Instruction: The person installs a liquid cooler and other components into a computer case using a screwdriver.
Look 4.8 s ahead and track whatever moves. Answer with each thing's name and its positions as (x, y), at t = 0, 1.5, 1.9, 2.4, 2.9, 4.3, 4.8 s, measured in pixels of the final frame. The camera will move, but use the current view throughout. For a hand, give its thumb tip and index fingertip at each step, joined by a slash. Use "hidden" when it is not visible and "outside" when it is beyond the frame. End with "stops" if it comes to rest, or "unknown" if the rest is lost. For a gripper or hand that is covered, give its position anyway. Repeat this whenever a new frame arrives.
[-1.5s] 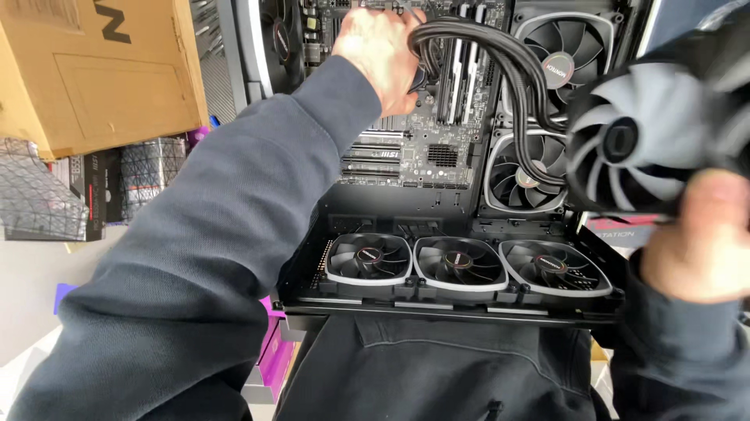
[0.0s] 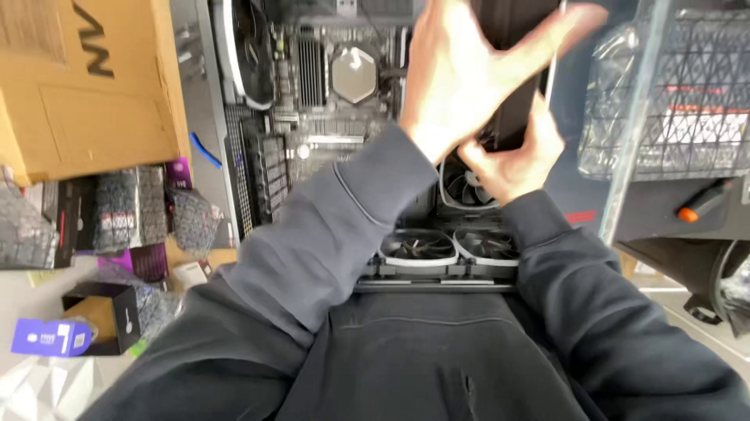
black radiator with three fans: (518, 72) (600, 104) (594, 113) stops
cooler pump block: (353, 74) (353, 74) (353, 74) (353, 68) (352, 58) (352, 63) (351, 64)
right hand: (469, 125)/(518, 82) (624, 275)/(591, 267) (447, 163)/(441, 143) (432, 130)/(436, 113) (432, 134)/(428, 104) (428, 127)/(431, 109) (424, 127)/(433, 110)

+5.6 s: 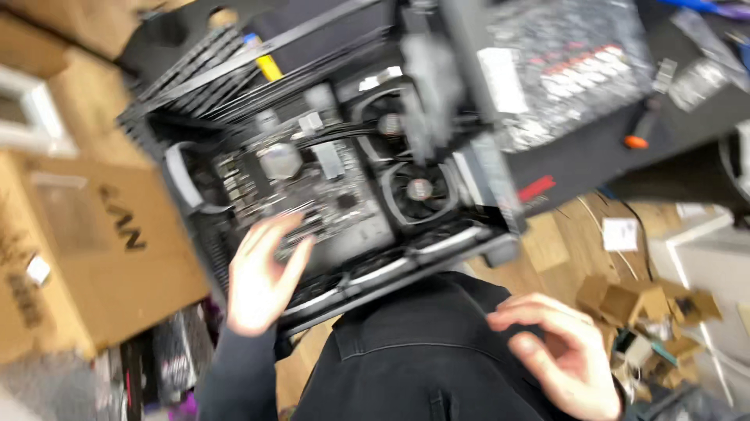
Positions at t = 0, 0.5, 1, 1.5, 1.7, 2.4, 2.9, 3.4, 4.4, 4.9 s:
clear plastic screw box: hidden outside outside outside (748, 134) (578, 164) (575, 165) (567, 166) (563, 153) (590, 134)
small clear screw bag: hidden hidden hidden hidden hidden hidden hidden (548, 167) (692, 180) (664, 178)
left hand: (310, 239)/(303, 217) (472, 284)/(469, 277) (612, 236)/(623, 252) (648, 233)/(647, 240) (682, 200)/(672, 176) (564, 187)/(562, 176) (572, 162)/(566, 157) (570, 160)/(565, 160) (568, 181)/(571, 167) (666, 170)/(652, 164)
right hand: (512, 332)/(491, 322) (712, 192)/(714, 181) outside outside (704, 191)/(691, 135) (573, 191)/(574, 136) (553, 193)/(547, 187) (543, 192)/(545, 193) (699, 184)/(682, 176) (660, 177)/(648, 170)

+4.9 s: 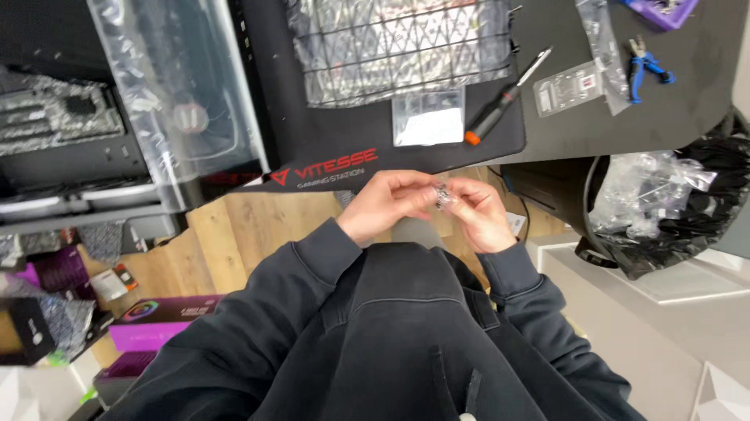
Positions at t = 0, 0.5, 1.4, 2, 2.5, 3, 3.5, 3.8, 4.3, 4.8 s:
small clear screw bag: (442, 195) (378, 180) (363, 181) (368, 174) (363, 181) (370, 171) (361, 175) (356, 180) (370, 167) (363, 149)
left hand: (436, 189)/(440, 176) (377, 192)/(376, 180) (368, 189)/(364, 181) (367, 187)/(365, 174) (362, 181)/(362, 177) (366, 172)/(364, 163) (359, 169)/(360, 169) (356, 187)/(362, 191) (360, 177)/(365, 178) (358, 144)/(362, 150)
right hand: (440, 194)/(438, 181) (382, 187)/(382, 176) (369, 195)/(370, 182) (373, 180)/(374, 175) (367, 180)/(366, 182) (373, 170)/(376, 171) (367, 169)/(368, 176) (366, 175)/(368, 182) (371, 146)/(376, 171) (380, 130)/(377, 146)

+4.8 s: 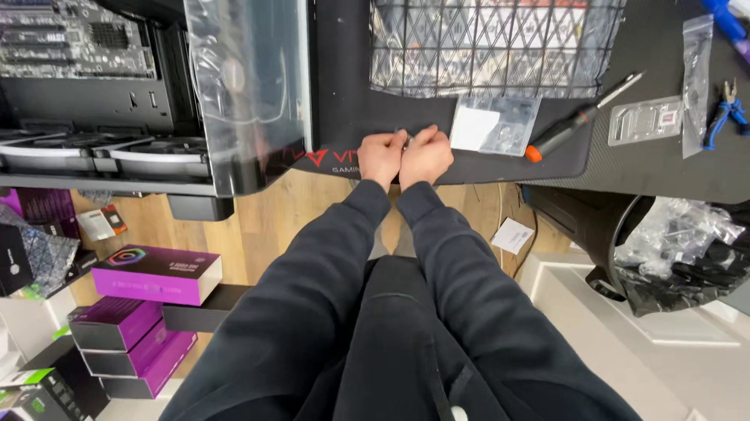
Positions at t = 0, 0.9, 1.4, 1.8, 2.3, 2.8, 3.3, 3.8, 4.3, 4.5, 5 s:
small clear screw bag: (407, 143) (404, 138) (404, 140) (402, 138) (404, 157) (406, 171) (443, 181) (467, 163) (478, 158) (479, 146) hidden
left hand: (402, 136)/(404, 142) (408, 138)/(408, 140) (407, 140)/(406, 143) (407, 143)/(407, 145) (405, 162)/(405, 159) (406, 179)/(409, 168) (441, 184)/(446, 174) (465, 161)/(469, 155) (475, 157)/(478, 151) (481, 146)/(483, 141) (485, 141)/(480, 139)
right hand: (432, 126)/(423, 143) (429, 123)/(421, 138) (427, 123)/(419, 139) (427, 123)/(420, 140) (419, 160)/(418, 156) (418, 176)/(413, 170) (449, 184)/(447, 157) (484, 148)/(492, 126) (491, 146)/(494, 129) (495, 142)/(496, 122) (491, 141)/(490, 122)

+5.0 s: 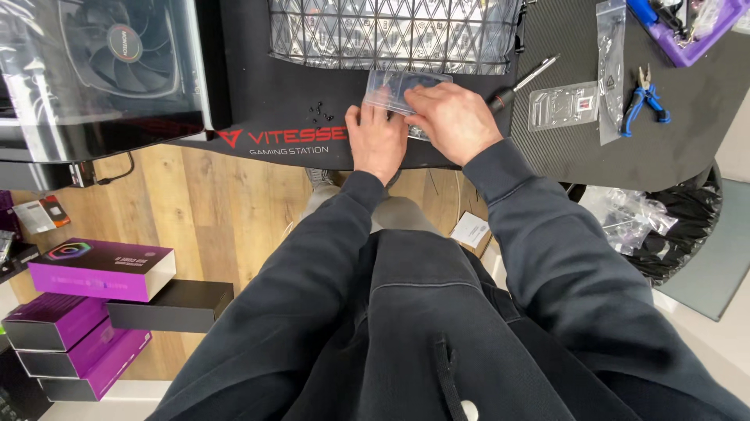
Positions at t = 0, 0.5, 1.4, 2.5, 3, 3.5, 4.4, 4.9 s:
black and orange screwdriver: (505, 97) (505, 97) (505, 97) (492, 202) (294, 344) outside outside outside
left hand: (406, 120)/(400, 118) (396, 119)/(381, 105) (347, 175)/(350, 161) (332, 131)/(315, 128) (301, 131)/(302, 139) outside outside outside
right hand: (406, 119)/(405, 99) (406, 119)/(403, 100) (399, 138)/(401, 118) (495, 191)/(488, 178) (315, 322)/(319, 304) (59, 419)/(95, 353) outside (3, 397)/(17, 345)

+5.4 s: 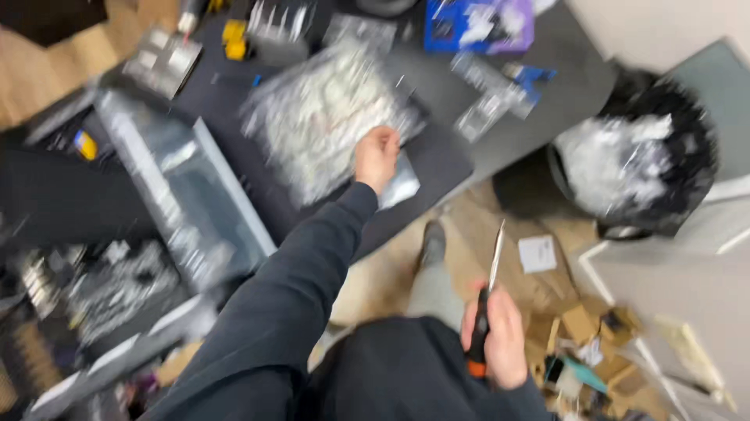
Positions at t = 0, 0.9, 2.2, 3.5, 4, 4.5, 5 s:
black and orange screwdriver: (485, 302) (536, 210) (288, 408) (328, 361) (333, 364) (335, 368) (405, 318)
single small black screw: hidden hidden (193, 395) (214, 377) (227, 390) (250, 375) (376, 257)
left hand: (392, 134)/(394, 137) (428, 52)/(434, 67) (182, 403)/(207, 387) (212, 380)/(214, 375) (222, 394)/(227, 390) (219, 380)/(214, 385) (327, 278)/(329, 278)
right hand: (493, 291)/(468, 288) (540, 200)/(514, 208) outside/(279, 406) (323, 384)/(315, 352) (335, 387)/(328, 356) (330, 389)/(324, 357) (401, 324)/(394, 308)

